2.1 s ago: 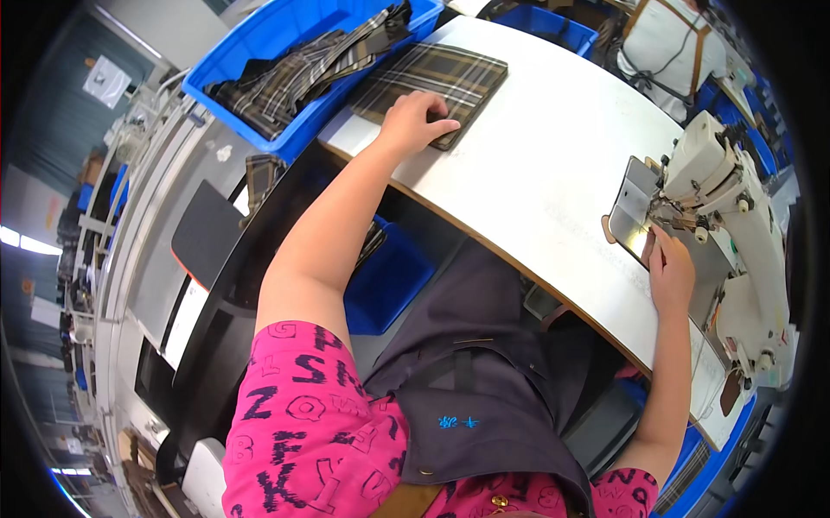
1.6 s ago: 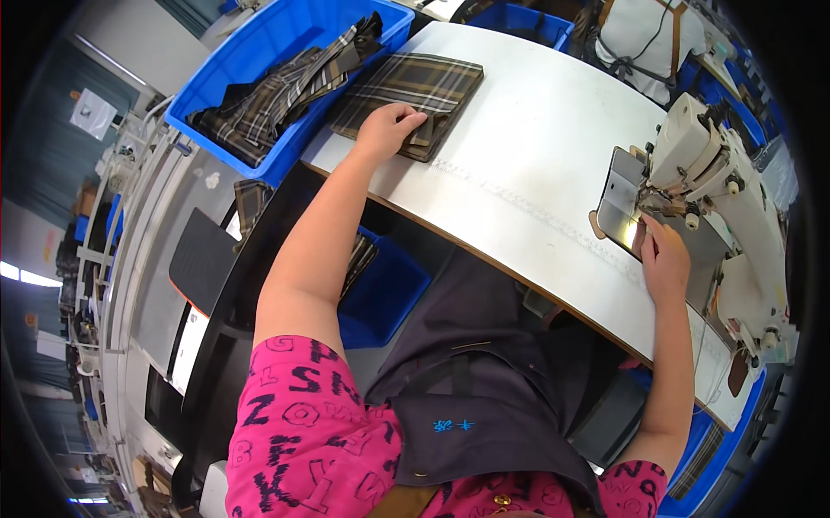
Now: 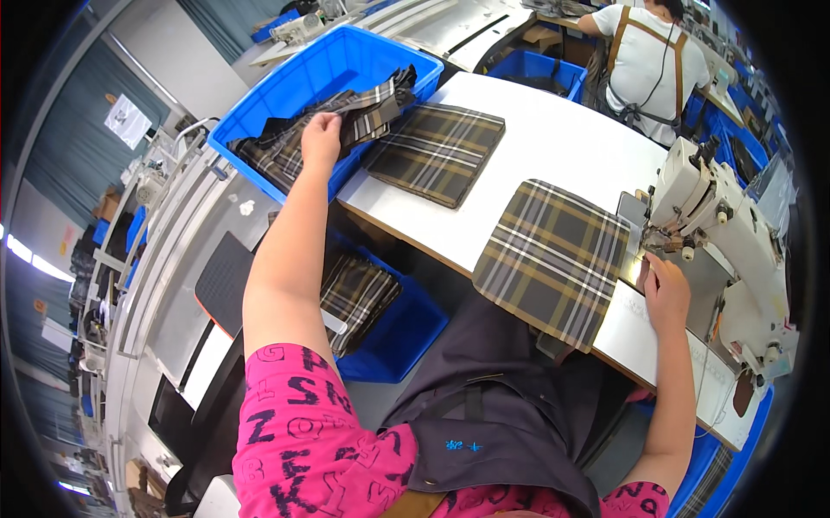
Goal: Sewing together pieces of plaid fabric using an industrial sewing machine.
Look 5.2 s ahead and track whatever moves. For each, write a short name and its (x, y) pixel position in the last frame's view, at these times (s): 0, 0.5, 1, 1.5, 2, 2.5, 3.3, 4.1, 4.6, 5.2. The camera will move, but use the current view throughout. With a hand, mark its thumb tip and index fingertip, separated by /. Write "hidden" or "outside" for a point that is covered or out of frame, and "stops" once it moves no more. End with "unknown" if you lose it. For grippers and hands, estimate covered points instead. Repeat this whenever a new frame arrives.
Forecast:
plaid fabric panel with white strip: (363, 114) (386, 81) (516, 349) (555, 252) (587, 262) stops
left hand: (338, 116)/(337, 117) (323, 18)/(326, 19) (509, 305)/(525, 294) (487, 130)/(473, 136) (605, 223)/(600, 212) (620, 246)/(616, 238) (621, 247)/(615, 241) (612, 260)/(628, 255) (616, 258)/(632, 250) (618, 262)/(633, 248)
right hand: (653, 272)/(650, 256) (644, 277)/(645, 257) (531, 323)/(520, 280) (544, 290)/(551, 232) (605, 307)/(602, 276) (599, 329)/(601, 309) (597, 332)/(601, 308) (602, 328)/(604, 308) (607, 327)/(609, 306) (610, 326)/(610, 304)

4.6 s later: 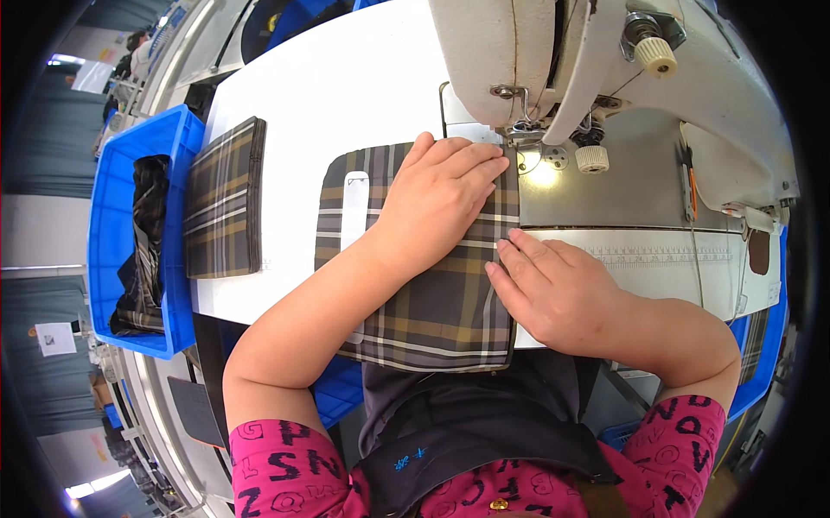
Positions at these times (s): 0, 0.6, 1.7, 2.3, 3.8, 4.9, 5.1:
plaid fabric panel with white strip: (420, 255) (423, 250) (423, 238) (422, 206) (430, 225) (422, 179) (420, 164)
left hand: (485, 185)/(502, 160) (490, 189)/(503, 155) (481, 244)/(512, 206) (494, 222)/(505, 171) (481, 332)/(510, 308) (486, 278)/(515, 227) (483, 256)/(514, 206)
right hand: (518, 293)/(504, 267) (521, 291)/(506, 263) (525, 285)/(513, 251) (525, 251)/(511, 223) (546, 346)/(527, 325) (556, 305)/(532, 285) (555, 283)/(529, 266)

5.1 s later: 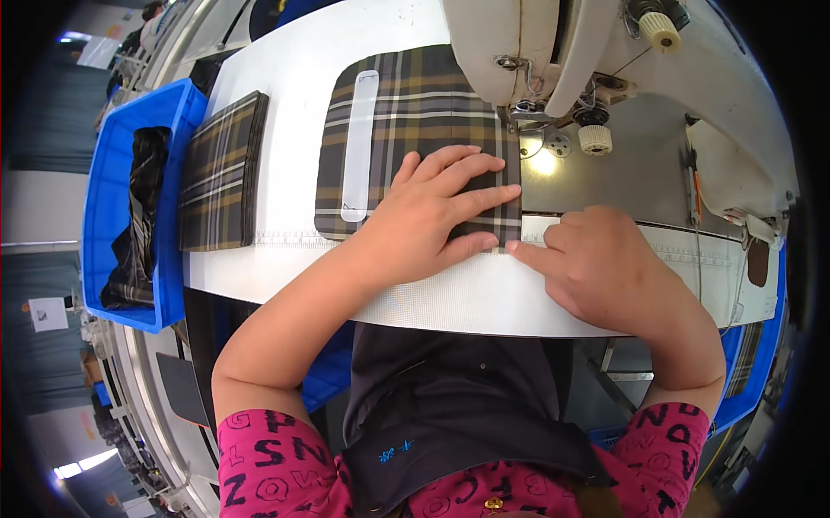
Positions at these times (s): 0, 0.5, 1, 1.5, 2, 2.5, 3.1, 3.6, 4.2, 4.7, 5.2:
plaid fabric panel with white strip: (421, 142) (423, 113) (419, 76) (415, 59) (414, 62) (422, 63) (325, 261) (282, 335) (257, 361) stops
left hand: (481, 240)/(515, 191) (491, 190)/(509, 143) (491, 146)/(487, 106) (491, 122)/(493, 95) (491, 119)/(489, 89) (370, 56)/(339, 42) (282, 290)/(271, 269) (263, 369)/(260, 365) (222, 254)/(209, 244) (248, 180)/(243, 191) (237, 178)/(241, 189)
right hand: (553, 272)/(527, 252) (557, 226)/(527, 200) (553, 186)/(527, 153) (555, 181)/(530, 147) (551, 172)/(531, 150) (552, 167)/(534, 149) (569, 150)/(546, 131) (569, 137)/(547, 118) (571, 144)/(550, 125) (573, 146)/(556, 126) (563, 146)/(550, 129)

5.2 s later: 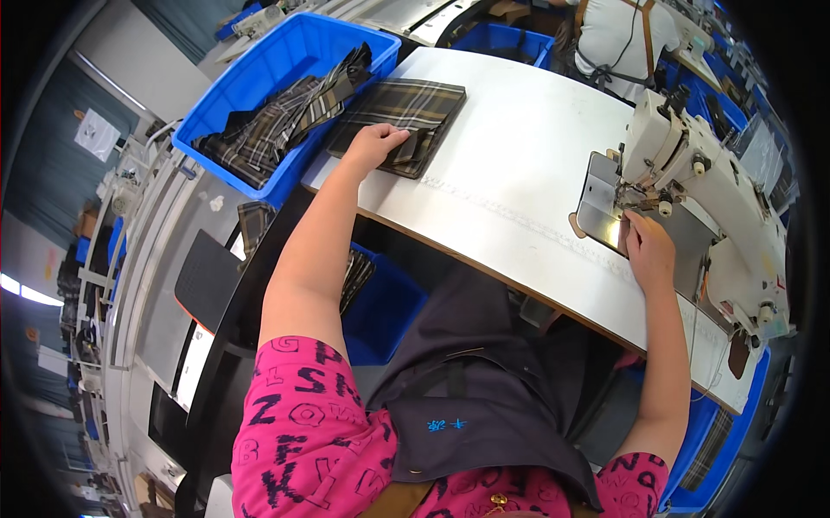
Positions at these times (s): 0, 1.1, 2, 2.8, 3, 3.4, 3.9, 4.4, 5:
plain plaid fabric panel: (399, 123) (518, 206) (525, 221) (525, 221) (525, 221) (525, 221) (525, 221) hidden hidden
plaid fabric panel with white strip: (324, 97) (324, 97) (340, 96) (326, 46) (429, 76) (533, 204) (526, 197) (527, 227) (519, 238)
left hand: (407, 133)/(399, 144) (552, 274)/(569, 231) (328, 87)/(322, 90) outside (408, 3)/(414, 21) (489, 165)/(492, 138) (557, 119)/(550, 116) (578, 183)/(575, 170) (584, 194)/(576, 186)
right hand: (633, 227)/(628, 215) (628, 223)/(625, 216) (637, 231)/(632, 218) (625, 234)/(622, 214) (560, 201)/(601, 129) (554, 153)/(538, 164) (528, 282)/(533, 242) (580, 281)/(581, 267) (568, 307)/(573, 291)

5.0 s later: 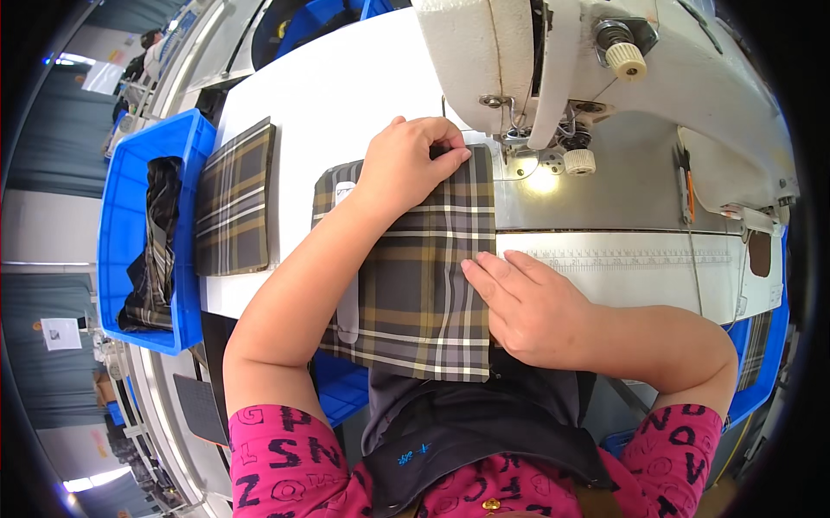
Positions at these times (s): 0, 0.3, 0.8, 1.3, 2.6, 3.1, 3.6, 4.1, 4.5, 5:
plaid fabric panel with white strip: (409, 263) (408, 260) (407, 260) (419, 275) (423, 258) (423, 257) (422, 235) (421, 198) (420, 168) (425, 153)
left hand: (465, 157)/(450, 150) (467, 151)/(451, 145) (462, 149)/(466, 143) (482, 202)/(498, 175) (478, 232)/(500, 209) (477, 287)/(507, 258) (477, 260)/(505, 228) (480, 209)/(504, 179) (482, 170)/(485, 147) (489, 207)/(493, 173)
right hand: (502, 325)/(501, 300) (503, 325)/(504, 299) (503, 325)/(503, 301) (516, 333)/(507, 303) (522, 336)/(512, 300) (527, 346)/(527, 313) (523, 317)/(518, 284) (523, 282)/(519, 250) (507, 254)/(519, 226) (516, 249)/(528, 224)

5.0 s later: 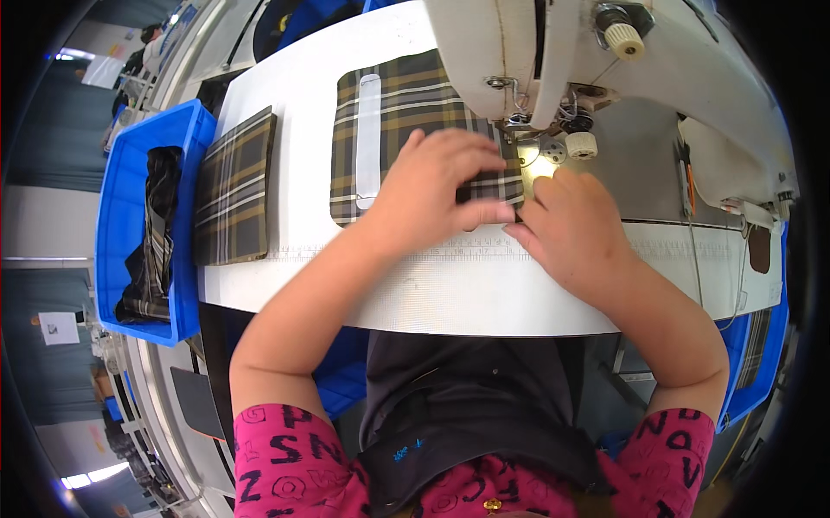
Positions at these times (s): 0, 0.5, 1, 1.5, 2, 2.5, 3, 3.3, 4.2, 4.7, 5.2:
plaid fabric panel with white strip: (425, 140) (425, 144) (425, 145) (420, 138) (413, 107) (411, 88) (409, 85) (413, 86) (415, 225) (274, 349) (289, 351)
left hand: (490, 196)/(494, 162) (481, 225)/(503, 211) (481, 229)/(507, 214) (472, 221)/(504, 205) (463, 177)/(500, 167) (458, 146)/(500, 137) (459, 145)/(498, 135) (472, 139)/(493, 129) (368, 251)/(350, 209) (269, 377)/(263, 373) (268, 374)/(248, 383)
right hand: (516, 239)/(529, 214) (505, 273)/(515, 238) (532, 254)/(529, 239) (545, 231)/(529, 213) (542, 194)/(522, 171) (541, 186)/(525, 168) (541, 184)/(526, 167) (542, 183)/(527, 166) (541, 167)/(524, 148) (559, 141)/(541, 124) (553, 146)/(535, 127)

